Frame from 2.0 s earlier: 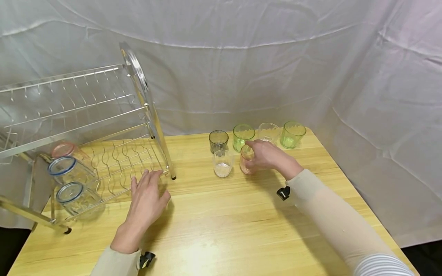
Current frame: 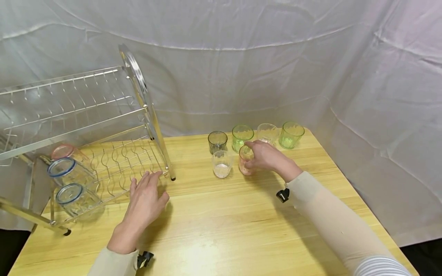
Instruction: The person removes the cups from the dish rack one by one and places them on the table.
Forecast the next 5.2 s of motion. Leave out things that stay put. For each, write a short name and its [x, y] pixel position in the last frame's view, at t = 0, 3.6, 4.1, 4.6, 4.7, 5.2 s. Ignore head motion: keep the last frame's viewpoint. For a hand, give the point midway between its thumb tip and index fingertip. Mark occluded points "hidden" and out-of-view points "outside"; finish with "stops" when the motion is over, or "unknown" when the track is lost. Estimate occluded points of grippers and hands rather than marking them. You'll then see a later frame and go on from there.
gray-blue translucent cup: [80, 202] hidden [96, 187] [106, 183] [109, 183] [129, 182]

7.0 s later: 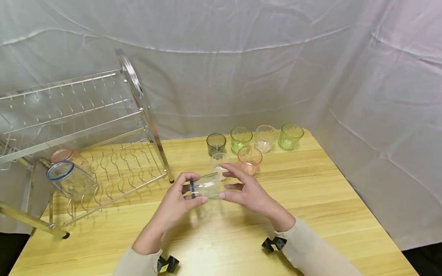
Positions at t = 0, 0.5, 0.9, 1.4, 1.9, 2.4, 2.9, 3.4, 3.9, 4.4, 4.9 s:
gray-blue translucent cup: [206, 186] [211, 188] [213, 188] [225, 180] [249, 174] [273, 166] [278, 160] [275, 162] stops
left hand: [205, 188] [209, 190] [212, 190] [193, 187] [151, 179] [153, 187] [155, 190] [155, 191] unknown
right hand: [220, 179] [217, 184] [218, 184] [230, 176] [253, 169] [272, 158] stops

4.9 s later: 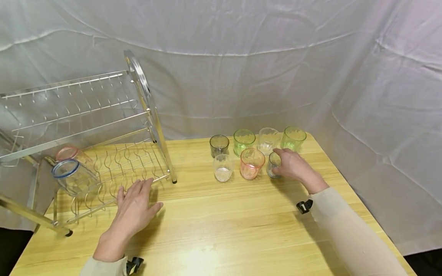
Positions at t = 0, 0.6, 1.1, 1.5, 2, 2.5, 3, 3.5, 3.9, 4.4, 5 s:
blue translucent cup: [76, 178] [76, 178] [76, 178] [76, 178] [77, 180] [78, 180] [78, 180] [82, 178] [85, 176] [95, 177] [110, 180]
left hand: [158, 191] [159, 190] [152, 184] [117, 164] [89, 161] [87, 166] [78, 173] unknown

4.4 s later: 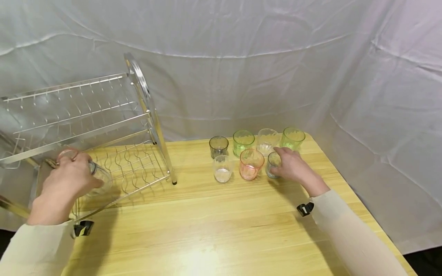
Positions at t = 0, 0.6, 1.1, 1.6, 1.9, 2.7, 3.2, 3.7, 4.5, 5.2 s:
blue translucent cup: [95, 178] [110, 181] [137, 186] [162, 189] [181, 190] [206, 189] [216, 189] [217, 188] [220, 187] [246, 185]
left hand: [96, 171] [109, 172] [135, 178] [162, 185] [179, 188] [204, 188] [212, 189] [213, 189] [203, 187] [157, 178]
right hand: [274, 157] [275, 157] [277, 155] [278, 153] [271, 157] [239, 173] [228, 183] [224, 186] [228, 185] [247, 180]

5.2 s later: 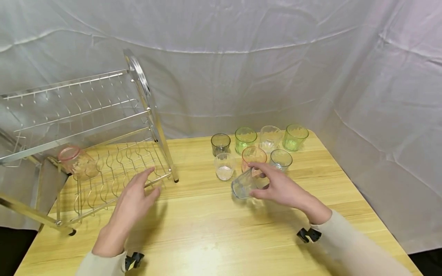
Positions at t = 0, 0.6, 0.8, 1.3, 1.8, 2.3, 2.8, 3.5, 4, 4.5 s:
blue translucent cup: [248, 184] [282, 180] [294, 177] [309, 165] [309, 159] stops
left hand: [158, 176] [162, 186] stops
right hand: [250, 178] [279, 174] [291, 171] [307, 159] [307, 153] stops

